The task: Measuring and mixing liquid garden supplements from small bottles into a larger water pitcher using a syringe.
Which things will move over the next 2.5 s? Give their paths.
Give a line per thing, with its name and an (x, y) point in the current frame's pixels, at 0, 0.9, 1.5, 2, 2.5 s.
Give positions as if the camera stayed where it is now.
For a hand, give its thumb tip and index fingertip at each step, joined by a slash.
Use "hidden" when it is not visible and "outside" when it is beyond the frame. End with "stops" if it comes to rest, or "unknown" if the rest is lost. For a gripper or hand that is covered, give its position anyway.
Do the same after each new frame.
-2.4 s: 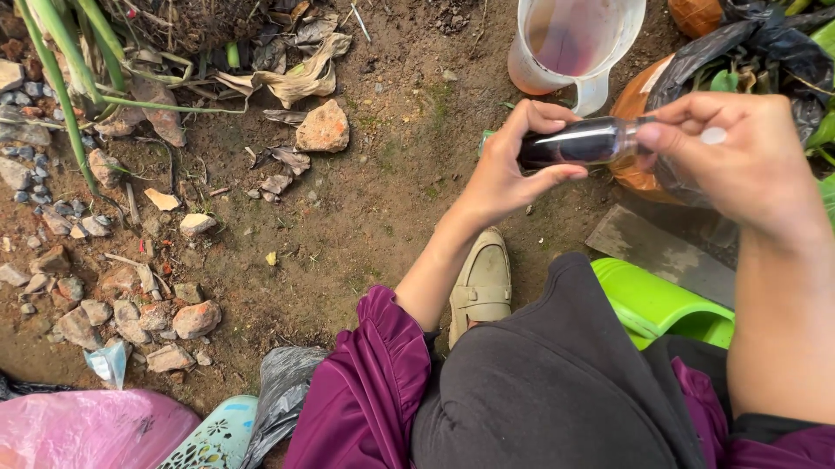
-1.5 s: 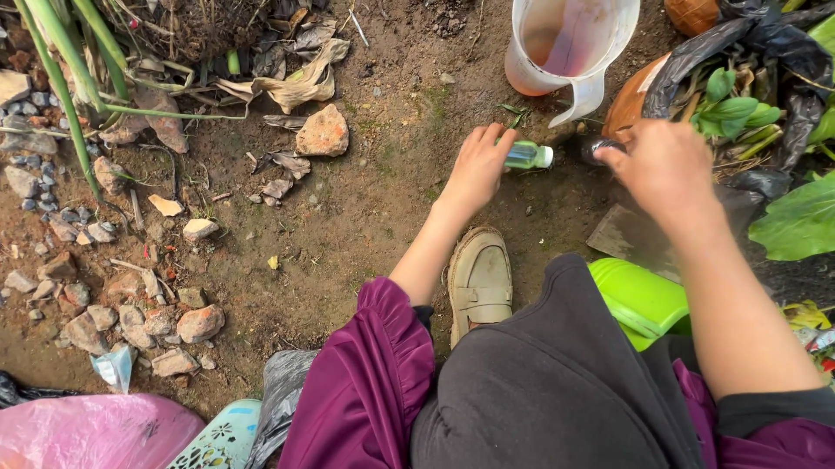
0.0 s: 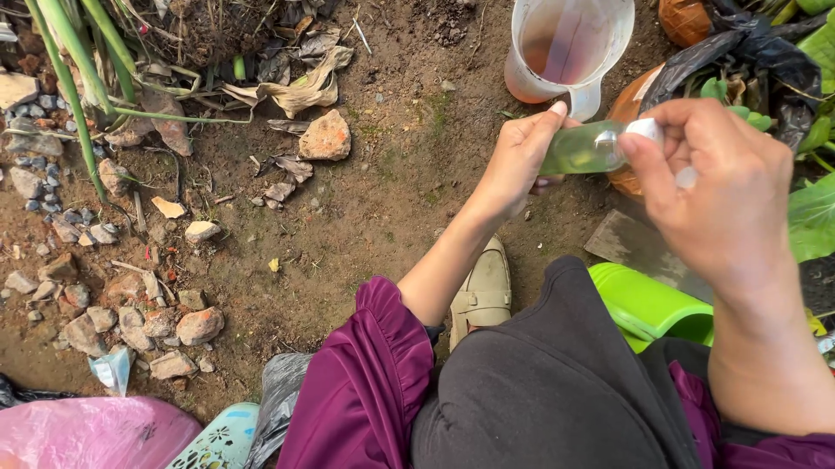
small bottle of green liquid: (584, 149) (580, 162) (586, 171) (598, 144) (621, 138)
white bottle cap: (642, 135) (632, 164) (610, 138) hidden hidden
clear plastic syringe: (685, 179) (694, 207) (689, 165) (748, 131) (745, 111)
left hand: (557, 106)/(583, 135) (565, 115)/(575, 151) (578, 118)/(584, 145) (563, 100)/(567, 125) (571, 98)/(579, 123)
right hand: (628, 134)/(657, 122) (619, 184)/(640, 135) (616, 161)/(621, 117) (776, 111)/(773, 82) (794, 94)/(818, 42)

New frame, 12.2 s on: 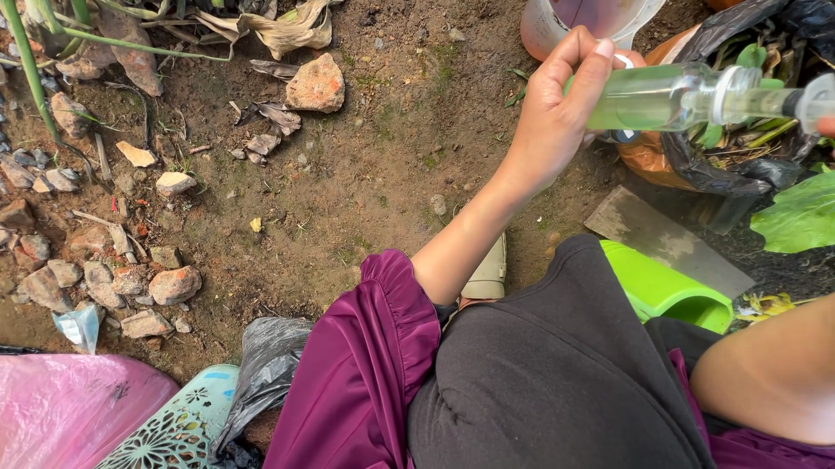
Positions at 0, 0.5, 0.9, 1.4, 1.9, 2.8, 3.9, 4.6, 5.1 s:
small bottle of green liquid: (650, 99) (650, 103) (559, 92) (500, 78) (503, 72) (512, 73) (518, 72) stops
clear plastic syringe: hidden hidden hidden outside outside outside outside outside (636, 2)
left hand: (603, 49)/(610, 78) (602, 58)/(609, 87) (516, 60)/(526, 81) (449, 53)/(461, 73) (452, 46)/(465, 64) (460, 44)/(471, 64) (466, 43)/(480, 62) stops

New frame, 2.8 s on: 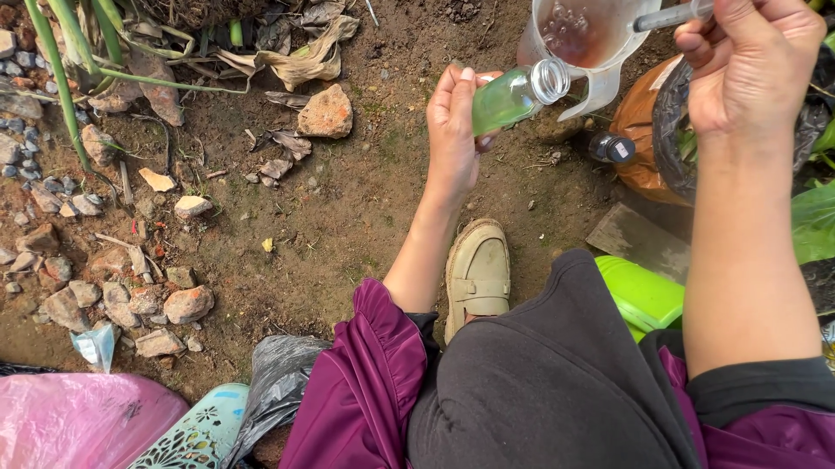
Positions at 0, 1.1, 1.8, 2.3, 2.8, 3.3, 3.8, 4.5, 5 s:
small bottle of green liquid: (514, 98) (520, 97) (526, 97) (526, 98) (525, 98) (524, 97) (526, 101) (529, 113) (557, 134)
clear plastic syringe: (676, 16) (632, 27) (641, 25) (631, 31) (630, 31) (633, 21) outside (642, 49) (623, 138)
left hand: (465, 72)/(475, 91) (471, 72)/(484, 88) (476, 71)/(483, 90) (475, 73)/(483, 90) (475, 73)/(483, 90) (475, 72)/(483, 91) (480, 72)/(486, 90) (495, 76)/(499, 93) (544, 96)/(555, 109)
right hand: outside/(726, 11) (648, 3)/(647, 14) (656, 3)/(662, 10) outside/(675, 10) outside/(673, 7) outside/(675, 4) outside (656, 37)/(657, 24) (582, 151)/(567, 103)

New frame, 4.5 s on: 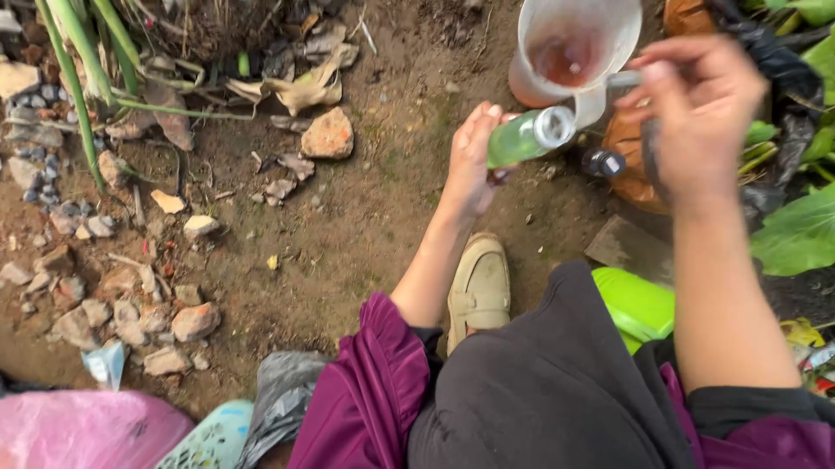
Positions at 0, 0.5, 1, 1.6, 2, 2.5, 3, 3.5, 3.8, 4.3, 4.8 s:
small bottle of green liquid: (526, 138) (553, 158) (546, 165) (554, 166) (557, 160) (557, 223) (596, 205) (593, 190) (586, 192) (598, 187) (614, 193)
white bottle cap: hidden hidden (630, 120) (601, 160) (606, 157) (593, 224) (639, 214) (625, 197) (606, 202) (623, 188) (649, 192)
clear plastic syringe: (629, 79) (615, 162) (592, 110) (607, 159) (618, 196) (625, 228) (629, 250) (627, 228) (640, 195) hidden hidden
left hand: (492, 105)/(497, 120) (538, 123)/(550, 135) (530, 131)/(544, 141) (526, 129)/(534, 148) (524, 125)/(529, 145) (560, 199)/(561, 224) (564, 165)/(562, 178) (590, 213)/(605, 171) (572, 202)/(596, 171) (568, 196)/(592, 169) (591, 187)/(588, 167)
right hand: (641, 68)/(642, 57) (577, 174)/(560, 130) (610, 149)/(604, 130) (611, 184)/(589, 155) (612, 180)/(609, 145) (630, 250)/(609, 199) (647, 220)/(642, 205) (631, 213)/(638, 181) (646, 243)/(659, 204) (726, 232)/(728, 223) (661, 241)/(637, 213)

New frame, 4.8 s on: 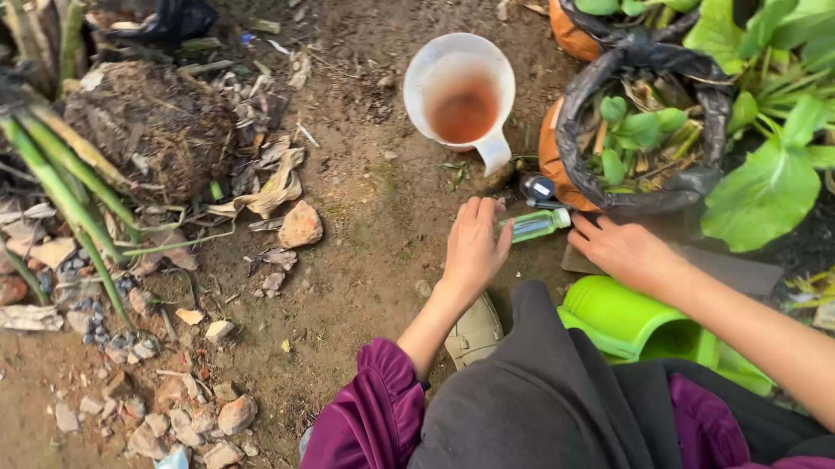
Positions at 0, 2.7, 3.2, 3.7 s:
flat wooden plank: (691, 267) hidden (541, 92) (523, 116)
left hand: (510, 226)/(500, 211) (504, 185)/(496, 183) stops

